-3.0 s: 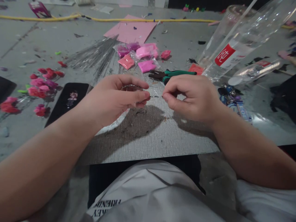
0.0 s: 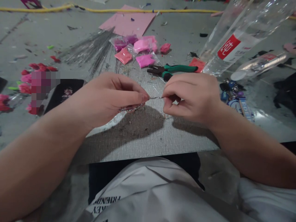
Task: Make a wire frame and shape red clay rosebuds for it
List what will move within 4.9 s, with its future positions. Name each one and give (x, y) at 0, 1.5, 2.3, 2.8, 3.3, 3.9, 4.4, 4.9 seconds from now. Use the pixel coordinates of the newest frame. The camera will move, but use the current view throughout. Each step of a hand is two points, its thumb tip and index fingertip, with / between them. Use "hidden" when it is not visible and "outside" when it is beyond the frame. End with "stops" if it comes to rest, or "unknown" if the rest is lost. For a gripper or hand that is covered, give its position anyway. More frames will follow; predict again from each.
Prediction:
silver wire frame: (135, 107) (141, 95) (143, 109) (156, 103) (144, 108) (157, 107) (156, 101) (156, 103)
left hand: (149, 100)/(149, 104) (149, 100)/(147, 102) (152, 107)/(150, 113) (150, 106)/(147, 115) (154, 110)/(149, 116) (151, 109)/(144, 119) (150, 105)/(145, 112) (151, 106)/(147, 114)
right hand: (168, 98)/(167, 103) (165, 91)/(161, 92) (164, 101)/(161, 106) (164, 103)/(163, 107) (166, 106)/(166, 110) (165, 105)/(165, 110) (166, 100)/(160, 103) (164, 101)/(163, 106)

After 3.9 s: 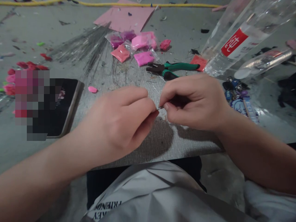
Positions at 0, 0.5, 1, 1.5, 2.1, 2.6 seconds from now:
silver wire frame: (158, 109) (157, 103) (157, 104) (145, 99) (133, 77) (124, 71)
left hand: (152, 112)/(145, 123) (151, 108)/(145, 116) (151, 108)/(148, 117) (151, 101)/(148, 106) (146, 81)/(140, 75) (138, 77)/(125, 52)
right hand: (168, 107)/(167, 113) (168, 102)/(163, 105) (165, 103)/(165, 108) (164, 91)/(159, 87) (162, 77)/(165, 75) (149, 99)/(150, 97)

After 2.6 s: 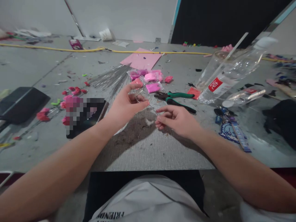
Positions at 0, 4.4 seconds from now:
silver wire frame: (141, 99) (151, 101)

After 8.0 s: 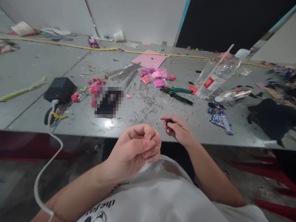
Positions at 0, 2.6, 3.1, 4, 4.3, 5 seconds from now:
right hand: (167, 124)/(160, 121) (166, 125)/(165, 125) (166, 125)/(165, 126) (167, 124)/(167, 129) stops

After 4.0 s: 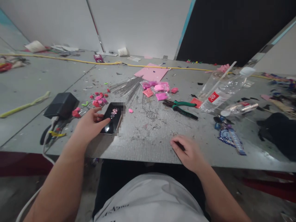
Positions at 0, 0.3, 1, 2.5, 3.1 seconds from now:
left hand: (111, 119)/(103, 110) (113, 122)/(104, 110) (112, 123)/(109, 114) (117, 116)/(106, 109) (122, 128)/(111, 113)

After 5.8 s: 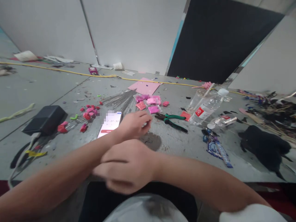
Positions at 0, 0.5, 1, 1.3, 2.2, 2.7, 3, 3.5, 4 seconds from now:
silver wire frame: (144, 128) (144, 128) (151, 123) (155, 121) (157, 122) (147, 121) (147, 121) (147, 121) hidden
left hand: (149, 121)/(150, 122) (131, 126)/(131, 125) (128, 123)/(130, 124) (122, 128)/(128, 126) (138, 115)/(139, 117) (155, 127)/(153, 134) (152, 123)/(148, 132) (154, 129)/(152, 139) (154, 131)/(153, 130)
right hand: (115, 170)/(109, 167) (151, 137)/(156, 136) (157, 128)/(158, 130) (158, 124)/(158, 126) (157, 124)/(158, 128) (154, 133)/(156, 135) (155, 129)/(155, 129) (152, 134)/(151, 131) (153, 132)/(150, 130)

